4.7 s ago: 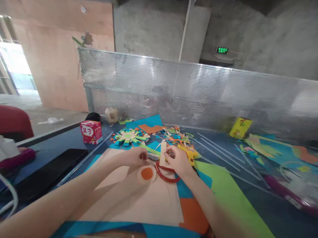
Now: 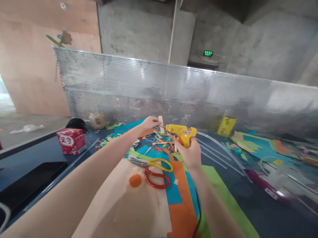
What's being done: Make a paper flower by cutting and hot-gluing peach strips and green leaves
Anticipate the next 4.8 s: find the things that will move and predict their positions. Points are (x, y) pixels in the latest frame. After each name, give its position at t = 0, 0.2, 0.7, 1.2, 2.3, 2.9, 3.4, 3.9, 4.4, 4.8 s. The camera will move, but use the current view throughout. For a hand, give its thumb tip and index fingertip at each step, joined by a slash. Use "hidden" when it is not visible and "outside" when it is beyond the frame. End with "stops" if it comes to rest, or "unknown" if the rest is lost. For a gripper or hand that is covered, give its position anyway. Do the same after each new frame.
peach paper strip: (161, 123) (152, 135) (128, 150) (126, 150) (126, 150) (125, 148) stops
yellow hot glue gun: (182, 133) (180, 136) (157, 152) (157, 154) (156, 155) (157, 153) (167, 151) (166, 162) stops
serrated peach and orange paper disc: (135, 180) (135, 180) (135, 180) (135, 180) (135, 180) (135, 180) (135, 180) (135, 180) (135, 189) (134, 181)
left hand: (163, 125)/(160, 127) (153, 133)/(151, 136) (129, 153)/(126, 154) (127, 153)/(123, 155) (128, 153)/(125, 155) (127, 152)/(123, 154) (126, 151)/(122, 153) (125, 152)/(122, 154) (124, 150)/(122, 152) (124, 149)/(124, 150)
right hand: (176, 140)/(181, 140) (173, 143)/(180, 143) (157, 160)/(164, 157) (157, 163)/(163, 162) (160, 163)/(163, 164) (161, 162)/(163, 162) (166, 156)/(175, 161) (143, 168)/(144, 166) (134, 175)/(134, 174) (138, 170)/(139, 162)

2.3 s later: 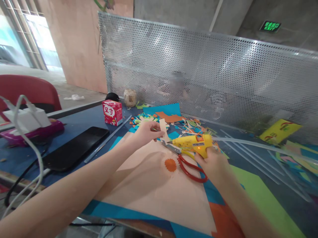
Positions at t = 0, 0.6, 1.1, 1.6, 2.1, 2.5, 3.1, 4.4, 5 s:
yellow hot glue gun: (195, 143) (196, 141) (207, 142) (207, 154) stops
serrated peach and orange paper disc: (170, 165) (170, 165) (170, 165) (170, 165) (171, 170) (171, 162) (178, 153) (183, 150) (181, 155)
left hand: (165, 134)/(162, 134) (165, 132)/(161, 133) (164, 131)/(160, 132) (162, 132)/(158, 133) (161, 129)/(159, 131) (161, 129)/(160, 130) (166, 134)/(165, 134) (168, 131)/(165, 130) (170, 133)/(167, 131)
right hand: (197, 152)/(200, 154) (198, 151)/(200, 152) (205, 146)/(211, 154) (179, 152)/(178, 151) (170, 156)/(169, 155) (175, 153)/(177, 146) (183, 149)/(183, 148) (186, 144)/(185, 144) (180, 153)/(181, 152)

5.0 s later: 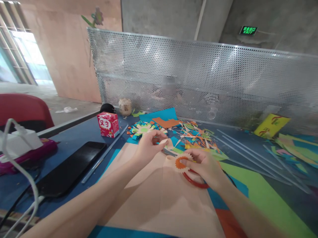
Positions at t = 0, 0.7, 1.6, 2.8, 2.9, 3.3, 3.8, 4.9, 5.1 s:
peach paper strip: (167, 142) (173, 146) (173, 139) (169, 185) (170, 186) (167, 187) (167, 187) (190, 174) (196, 189)
serrated peach and orange paper disc: (182, 163) (182, 164) (184, 163) (191, 162) (191, 163) (189, 164) (188, 163) (186, 157) (184, 158)
left hand: (169, 141)/(166, 140) (176, 150)/(172, 142) (178, 149)/(173, 147) (175, 163)/(188, 159) (176, 164)/(188, 159) (178, 164)/(188, 157) (179, 163)/(186, 156) (173, 158)/(182, 154) (174, 159)/(183, 155)
right hand: (181, 160)/(182, 160) (180, 161)/(185, 152) (182, 158)/(184, 154) (195, 163)/(192, 165) (195, 163)/(192, 166) (192, 164)/(188, 164) (192, 164)/(190, 165) (189, 160)/(189, 156) (189, 160)/(187, 158)

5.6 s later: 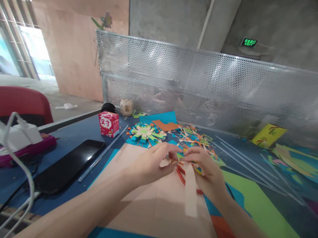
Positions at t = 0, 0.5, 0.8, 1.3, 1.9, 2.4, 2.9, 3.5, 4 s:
peach paper strip: (191, 190) (181, 143) (174, 148) (171, 144) (170, 146) (170, 145) (170, 143) (181, 166) (174, 156)
serrated peach and orange paper disc: (183, 163) (182, 163) (178, 169) (180, 168) (183, 168) (184, 169) (180, 162) (179, 155) (166, 141)
left hand: (173, 162)/(179, 155) (176, 157)/(174, 145) (174, 146)/(173, 140) (174, 147)/(173, 143) (179, 153)/(174, 150) (179, 160)/(176, 148) (176, 151)/(173, 148) (175, 151)/(176, 158) (164, 142)/(160, 140)
right hand: (187, 165)/(184, 162) (180, 158)/(181, 157) (178, 163)/(177, 161) (178, 162)/(179, 161) (181, 157)/(182, 162) (181, 158)/(182, 162) (181, 158)/(185, 163) (185, 158)/(182, 156) (198, 156)/(207, 159)

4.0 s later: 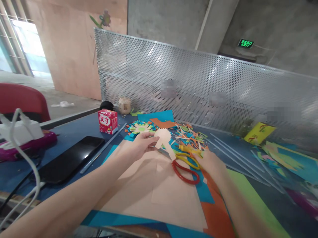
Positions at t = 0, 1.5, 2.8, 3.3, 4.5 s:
peach paper strip: (169, 151) (167, 152) (168, 152) (168, 153) (163, 162)
yellow hot glue gun: (195, 153) (187, 139) (189, 139) (184, 140) (184, 141)
serrated peach and orange paper disc: (162, 137) (161, 139) (162, 140) (161, 141) (160, 153)
right hand: (192, 151)/(200, 154) (187, 146)/(194, 134) (184, 148)/(200, 133) (189, 148)/(193, 134) (184, 149)/(194, 132)

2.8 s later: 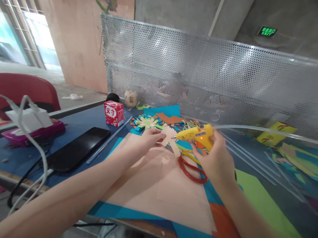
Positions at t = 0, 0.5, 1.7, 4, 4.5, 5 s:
peach paper strip: (175, 148) (175, 149) (169, 157) stops
yellow hot glue gun: (199, 136) (193, 136) (194, 137) hidden hidden (201, 158)
serrated peach and orange paper disc: (169, 135) (168, 136) (166, 148) stops
left hand: (168, 135)/(164, 137) (166, 136)/(164, 137) (165, 132)/(166, 127) (236, 131)/(235, 134) (224, 128)/(223, 135) (219, 134)/(213, 137)
right hand: (193, 144)/(212, 129) (198, 145)/(205, 130) (193, 146)/(205, 128) unknown

